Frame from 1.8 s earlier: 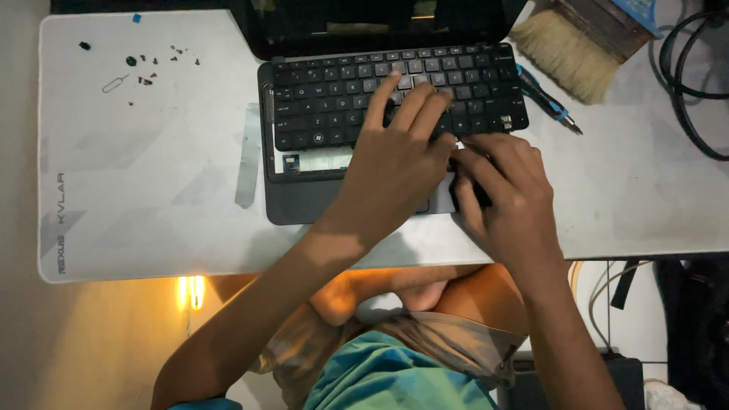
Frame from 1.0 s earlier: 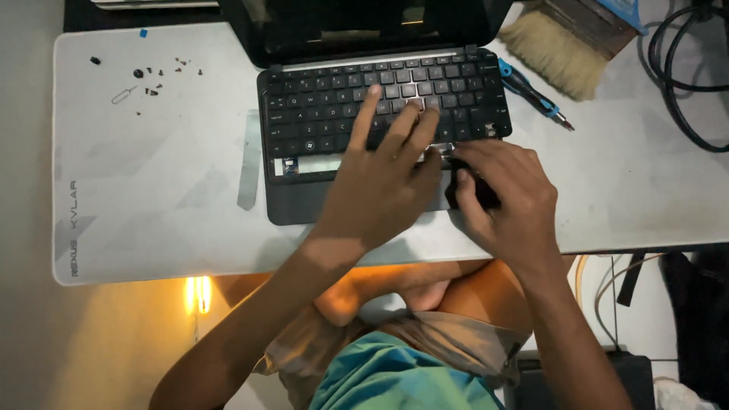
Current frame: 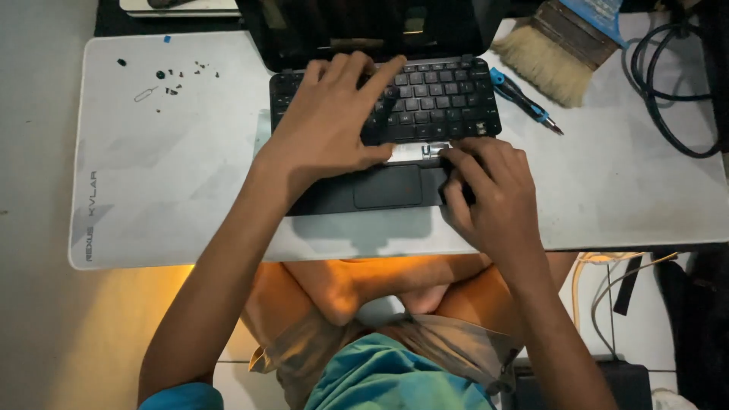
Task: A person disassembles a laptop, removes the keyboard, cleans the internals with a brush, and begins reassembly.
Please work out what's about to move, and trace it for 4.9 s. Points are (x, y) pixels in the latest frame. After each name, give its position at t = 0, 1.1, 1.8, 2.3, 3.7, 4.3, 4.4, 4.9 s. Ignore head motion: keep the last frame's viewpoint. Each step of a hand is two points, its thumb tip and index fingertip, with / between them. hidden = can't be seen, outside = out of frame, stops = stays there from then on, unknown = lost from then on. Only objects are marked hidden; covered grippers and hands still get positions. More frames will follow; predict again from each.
left hand: (387, 145)/(396, 53) (412, 155)/(420, 118) (401, 143)/(397, 60) (404, 149)/(406, 64) (401, 151)/(399, 81) (394, 145)/(403, 81) stops
right hand: (453, 178)/(446, 152) (452, 178)/(447, 152) (472, 182)/(465, 170) (481, 192)/(484, 163) (476, 194)/(458, 158) (447, 158)/(442, 141) (445, 157)/(443, 142) (443, 154)/(450, 151)

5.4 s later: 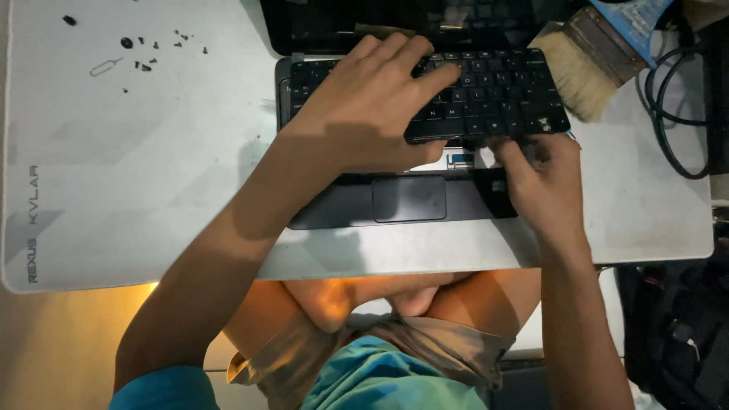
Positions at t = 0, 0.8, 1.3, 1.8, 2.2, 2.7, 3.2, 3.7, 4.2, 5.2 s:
black laptop keyboard: (428, 99) (429, 105) (423, 102) (420, 99) (421, 102) (422, 110) (426, 119) (424, 116) (423, 117) (415, 111)
left hand: (430, 144)/(447, 66) (427, 153)/(452, 73) (470, 184)/(492, 121) (472, 215)/(460, 166) (471, 215)/(454, 169) (468, 218)/(453, 170) (465, 220)/(447, 171) (461, 219)/(453, 173) (460, 222)/(452, 178) (462, 217)/(451, 170)
right hand: (501, 147)/(494, 149) (494, 151)/(496, 123) (496, 149)/(484, 128) (489, 153)/(485, 136) (486, 152)/(484, 147) (487, 156)/(484, 131) (482, 168)/(479, 142) (478, 166)/(478, 137) (476, 170)/(478, 139) (479, 162)/(479, 138)

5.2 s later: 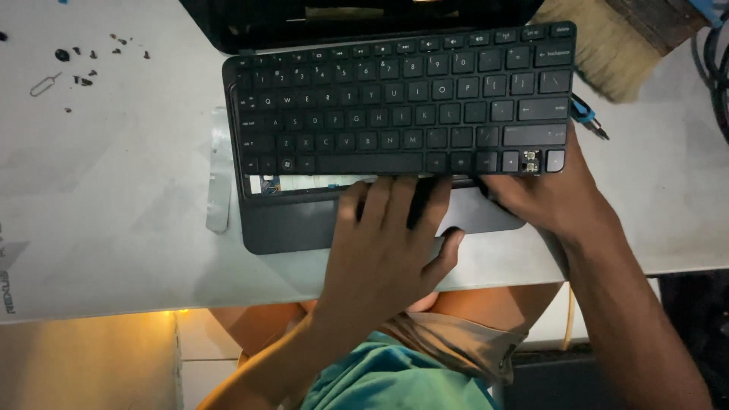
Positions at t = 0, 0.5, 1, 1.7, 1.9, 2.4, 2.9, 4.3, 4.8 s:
right hand: (482, 162)/(480, 134) (477, 161)/(479, 133) (472, 166)/(481, 128) (475, 159)/(479, 136) (480, 158)/(480, 132) (478, 163)/(484, 124) (475, 167)/(480, 131) (473, 178)/(483, 117) (473, 177)/(480, 121)

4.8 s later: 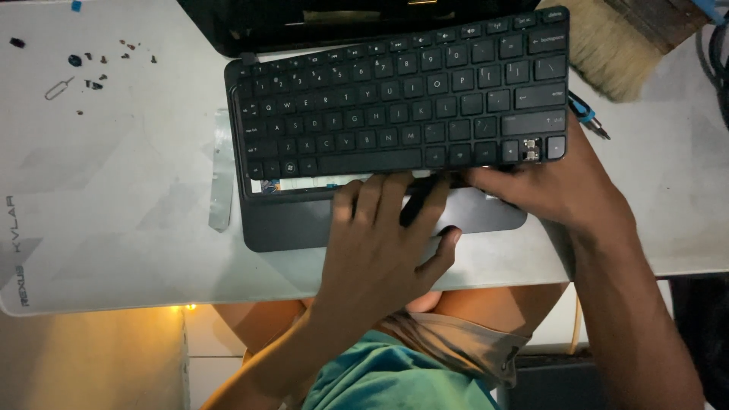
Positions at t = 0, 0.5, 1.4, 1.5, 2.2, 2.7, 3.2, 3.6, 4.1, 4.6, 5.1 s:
black laptop keyboard: (399, 102) (398, 101) (383, 112) (389, 115) (384, 98) (378, 109) (363, 113) (363, 121) (369, 125) (377, 123) (383, 122)
left hand: (453, 229)/(443, 179) (454, 228)/(444, 176) (461, 221)/(450, 164) (461, 228)/(451, 168) (321, 186)/(322, 160) (272, 119)/(234, 51) (272, 124)/(233, 57) (255, 117)/(221, 51) (260, 129)/(236, 66) (262, 125)/(237, 68) (329, 136)/(306, 67)
right hand: (474, 176)/(480, 119) (473, 173)/(475, 116) (497, 180)/(539, 56) (481, 175)/(484, 65) (474, 156)/(443, 61) (471, 153)/(441, 79) (446, 130)/(431, 53) (452, 120)/(436, 59) (460, 126)/(441, 61) (445, 123)/(433, 66) (437, 118)/(433, 74)

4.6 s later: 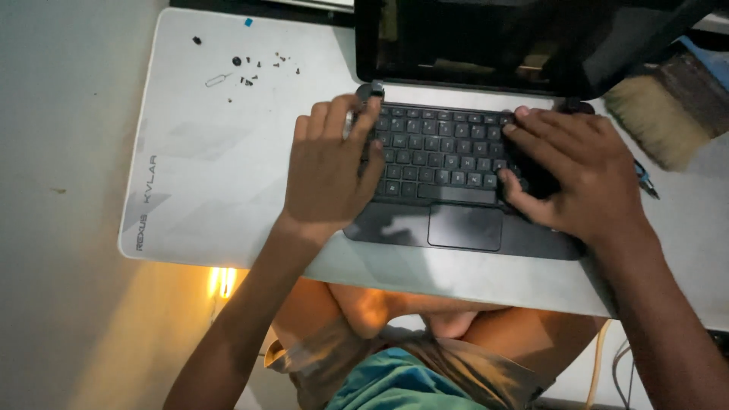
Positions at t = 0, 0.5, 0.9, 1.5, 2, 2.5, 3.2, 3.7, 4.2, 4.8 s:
black laptop keyboard: (467, 157) (471, 158) (483, 165) (487, 162) (484, 162) (482, 157) (482, 157) (482, 157) (481, 158) (488, 157)
small black laptop: (474, 114) (474, 114) (474, 114) (474, 114) (474, 114) (474, 114) (474, 114) (474, 114) (480, 93) (497, 93)
left hand: (376, 143)/(377, 98) (422, 163)/(423, 107) (454, 178)/(446, 115) (474, 179)/(470, 114) (474, 191)/(466, 113) (527, 196)/(508, 109) (577, 149)/(545, 100) (582, 135)/(560, 107) (365, 107)/(342, 86) (355, 90)/(346, 100)
right hand: (514, 170)/(515, 125) (511, 164)/(515, 130) (483, 183)/(485, 128) (530, 175)/(552, 129) (551, 176)/(561, 138) (615, 170)/(591, 136) (642, 149)/(637, 150) (613, 142)/(619, 127) (593, 99)/(605, 117) (648, 96)/(628, 95)

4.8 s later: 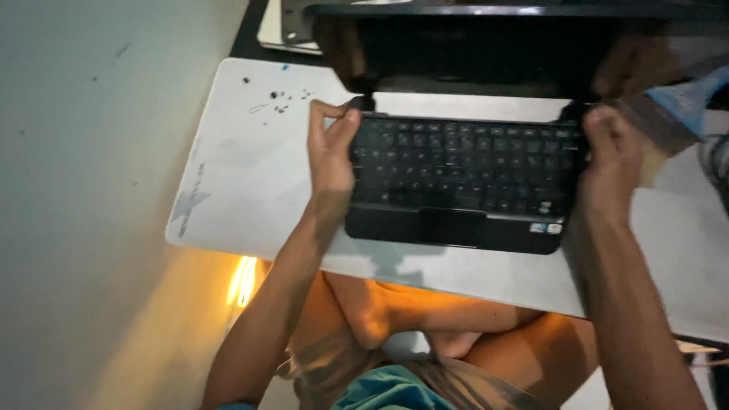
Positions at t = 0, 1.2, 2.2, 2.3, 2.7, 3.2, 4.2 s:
black laptop keyboard: (461, 167) (449, 160) (451, 163) (450, 171) stops
small black laptop: (469, 120) (454, 116) (456, 120) (456, 124) stops
left hand: (351, 113)/(346, 123) (340, 103)/(362, 112) (412, 157)/(381, 106) (450, 197)/(437, 154) (558, 247)/(537, 169) (380, 184)/(382, 118) (378, 186)/(367, 117)
right hand: (594, 119)/(581, 120) (555, 128)/(553, 102) (519, 137)/(546, 121) (526, 137)/(555, 128) (534, 138)/(561, 136) (493, 155)/(496, 132) (498, 163)/(502, 148)

